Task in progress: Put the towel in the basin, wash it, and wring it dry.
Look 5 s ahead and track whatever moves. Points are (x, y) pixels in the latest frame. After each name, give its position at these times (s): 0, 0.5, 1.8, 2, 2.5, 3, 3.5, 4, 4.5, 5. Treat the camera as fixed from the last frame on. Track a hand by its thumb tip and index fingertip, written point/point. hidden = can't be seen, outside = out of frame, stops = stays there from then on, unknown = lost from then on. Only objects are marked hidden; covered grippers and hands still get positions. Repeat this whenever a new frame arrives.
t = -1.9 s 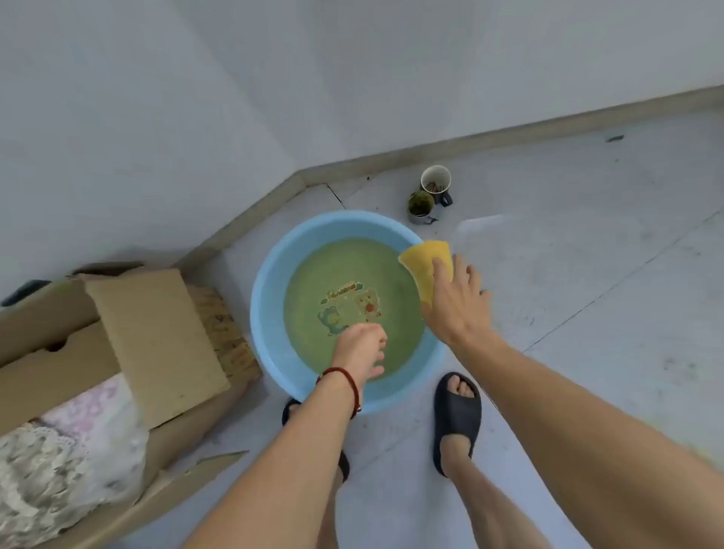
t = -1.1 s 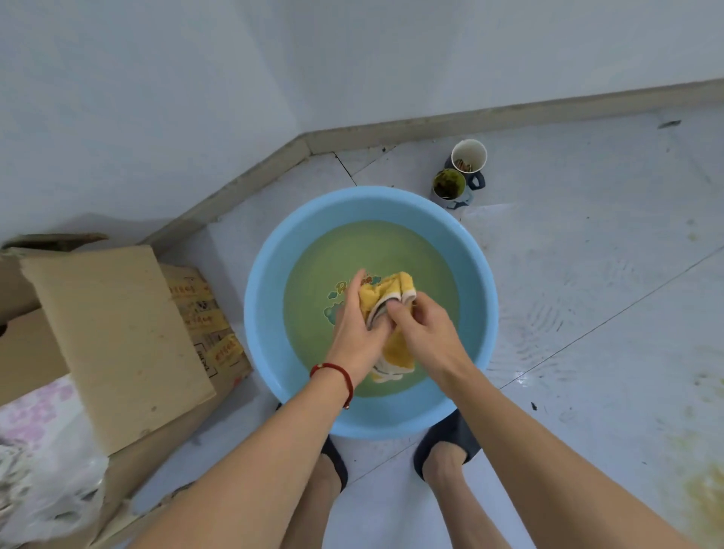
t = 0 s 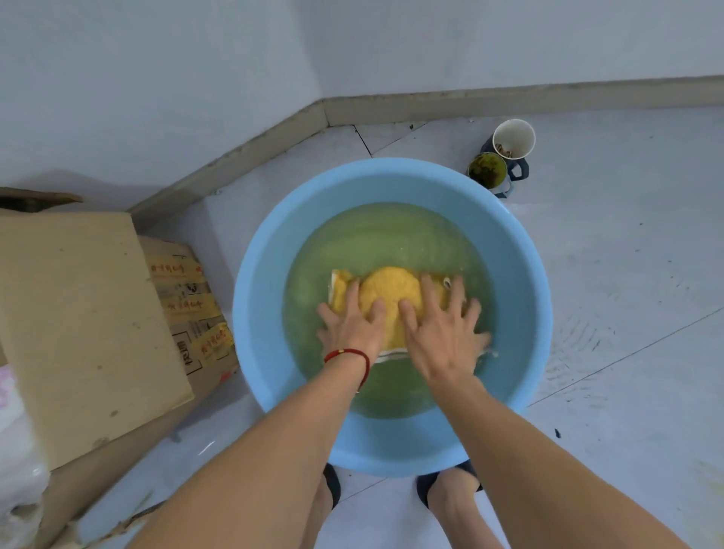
yellow towel with grey backing: (394, 306) (387, 309) (386, 320) (391, 324) (389, 339) (419, 322) (450, 394) (399, 317) (403, 352) (394, 327)
left hand: (379, 299)/(355, 281) (380, 284)/(380, 307) (361, 289)/(377, 315) (371, 293)/(371, 323) (381, 292)/(397, 342) (463, 409)/(404, 278) (402, 316)/(426, 307) (382, 354)/(372, 351) (340, 297)/(397, 278) (397, 384)/(380, 369)
right hand: (408, 303)/(427, 279) (389, 273)/(403, 294) (394, 272)/(394, 308) (400, 272)/(414, 290) (378, 362)/(386, 306) (444, 363)/(421, 284) (465, 271)/(355, 352) (422, 321)/(415, 307) (386, 301)/(333, 344) (405, 332)/(411, 304)

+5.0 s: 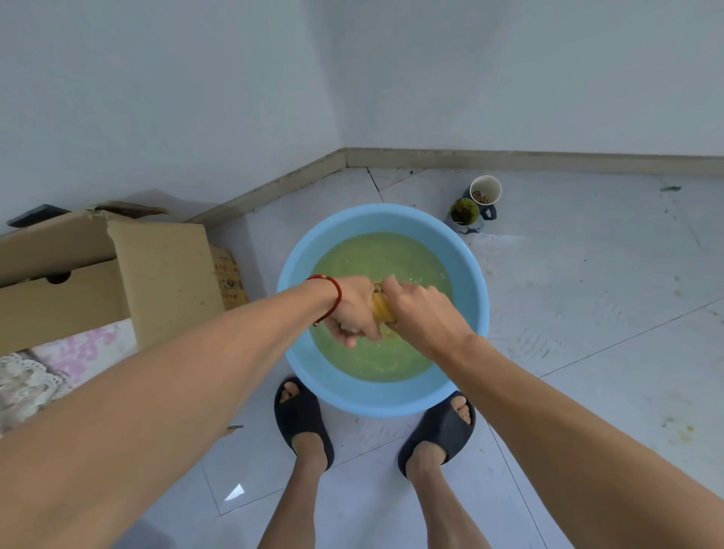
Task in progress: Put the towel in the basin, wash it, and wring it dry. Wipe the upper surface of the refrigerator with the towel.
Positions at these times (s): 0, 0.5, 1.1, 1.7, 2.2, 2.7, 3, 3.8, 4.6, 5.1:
yellow towel with grey backing: (381, 308) (375, 323) (410, 339) (379, 323) (386, 338) (380, 325) (384, 321) (345, 295) hidden hidden
left hand: (380, 340)/(371, 331) (391, 350)/(396, 338) (390, 288)/(391, 294) (369, 354)/(369, 344) (366, 300)/(380, 296) (353, 310)/(370, 307) (366, 331)/(374, 336) (341, 353)/(324, 311) unknown
right hand: (388, 312)/(393, 296) (401, 316)/(395, 302) (388, 314)/(350, 330) (399, 313)/(392, 307) (379, 331)/(361, 340) (376, 354)/(386, 349) (397, 312)/(389, 294) (346, 349)/(365, 298) unknown

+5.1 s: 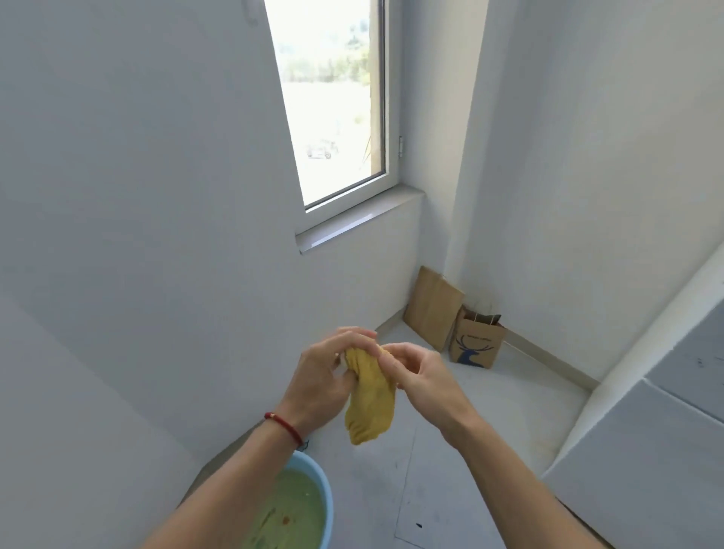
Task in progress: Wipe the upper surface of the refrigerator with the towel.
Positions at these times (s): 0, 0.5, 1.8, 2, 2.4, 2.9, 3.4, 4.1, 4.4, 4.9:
yellow towel with grey backing: (369, 393) (578, 383) (681, 424) (671, 414) (708, 399) outside outside hidden hidden outside
left hand: (356, 372)/(375, 351) (562, 367)/(553, 351) (673, 372)/(654, 374) (673, 365)/(618, 347) (655, 347)/(684, 321) (689, 326)/(715, 324) outside outside outside outside
right hand: (379, 353)/(373, 349) (598, 349)/(589, 327) (722, 401)/(707, 401) outside outside outside outside unknown

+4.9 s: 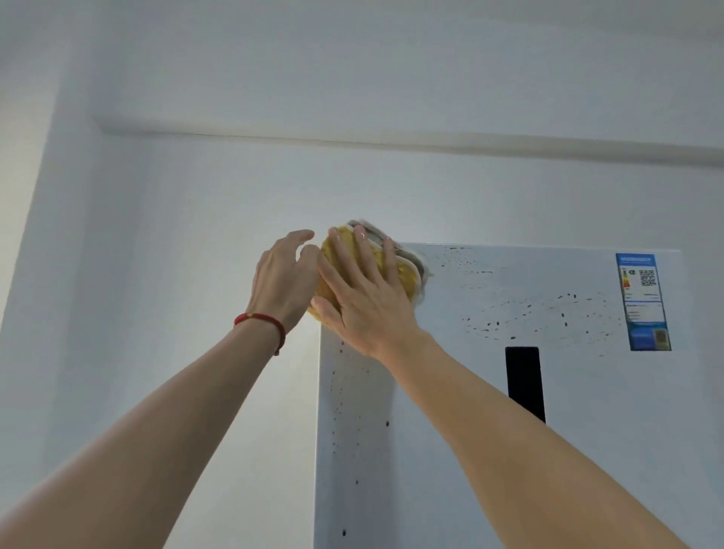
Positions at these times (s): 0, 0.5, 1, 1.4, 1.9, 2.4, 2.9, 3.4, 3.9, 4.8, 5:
yellow towel with grey backing: (369, 272) (430, 274) (528, 288) (445, 272) (660, 300) (532, 304) (561, 334) (478, 315) (428, 352) (407, 369) (357, 391)
left hand: (310, 243)/(318, 231) (327, 242)/(327, 266) (343, 263)/(355, 246) (423, 268)/(442, 261) (497, 302)/(503, 282) (496, 325)/(501, 302) (393, 348)/(404, 322) (301, 370)/(303, 326) (307, 376)/(306, 335) (279, 398)/(278, 371) (310, 378)/(312, 362)
right hand: (319, 296)/(321, 247) (391, 258)/(412, 222) (494, 269)/(524, 234) (400, 311)/(398, 258) (627, 275)/(653, 246) (492, 341)/(485, 287) (530, 309)/(567, 282) (443, 314)/(460, 267) (398, 374)/(395, 321) (372, 366)/(393, 316) (317, 425)/(308, 375)

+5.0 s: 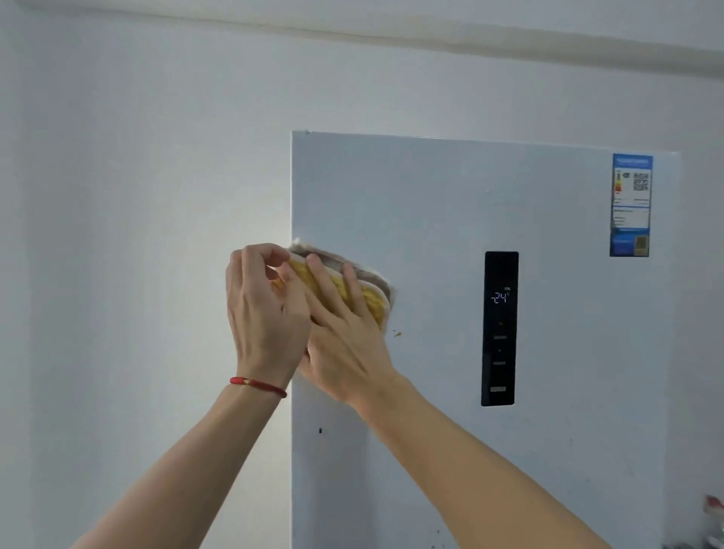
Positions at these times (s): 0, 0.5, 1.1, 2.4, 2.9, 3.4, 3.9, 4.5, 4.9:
yellow towel with grey backing: (335, 294) (628, 318) (661, 323) (331, 345) (476, 334) (513, 316) (360, 342) (660, 373) (556, 374)
left hand: (283, 278)/(285, 261) (418, 318)/(439, 281) (458, 320)/(472, 294) (255, 383)/(255, 347) (283, 395)/(285, 348) (312, 353)/(302, 315) (306, 358)/(314, 327) (463, 377)/(459, 335) (462, 391)/(467, 353)
right hand: (294, 326)/(283, 278) (619, 288)/(660, 270) (668, 295)/(701, 277) (294, 373)/(286, 322) (446, 319)/(482, 283) (477, 323)/(501, 275) (330, 379)/(312, 330) (657, 349)/(693, 328) (526, 399)/(525, 346)

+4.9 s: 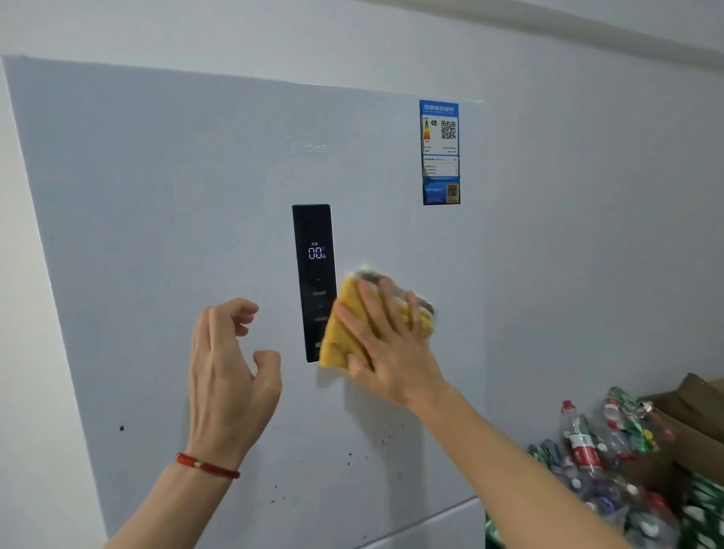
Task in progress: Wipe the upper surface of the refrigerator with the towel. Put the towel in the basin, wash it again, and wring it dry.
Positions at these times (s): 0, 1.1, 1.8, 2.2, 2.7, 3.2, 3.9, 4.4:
yellow towel with grey backing: (376, 321) (190, 377) (431, 348) (143, 409) outside hidden hidden hidden
left hand: (258, 352)/(253, 313) (28, 424)/(3, 383) (112, 444)/(97, 401) outside outside unknown
right hand: (352, 349)/(346, 299) (157, 405)/(148, 358) (409, 341)/(443, 313) (112, 432)/(104, 383) outside unknown

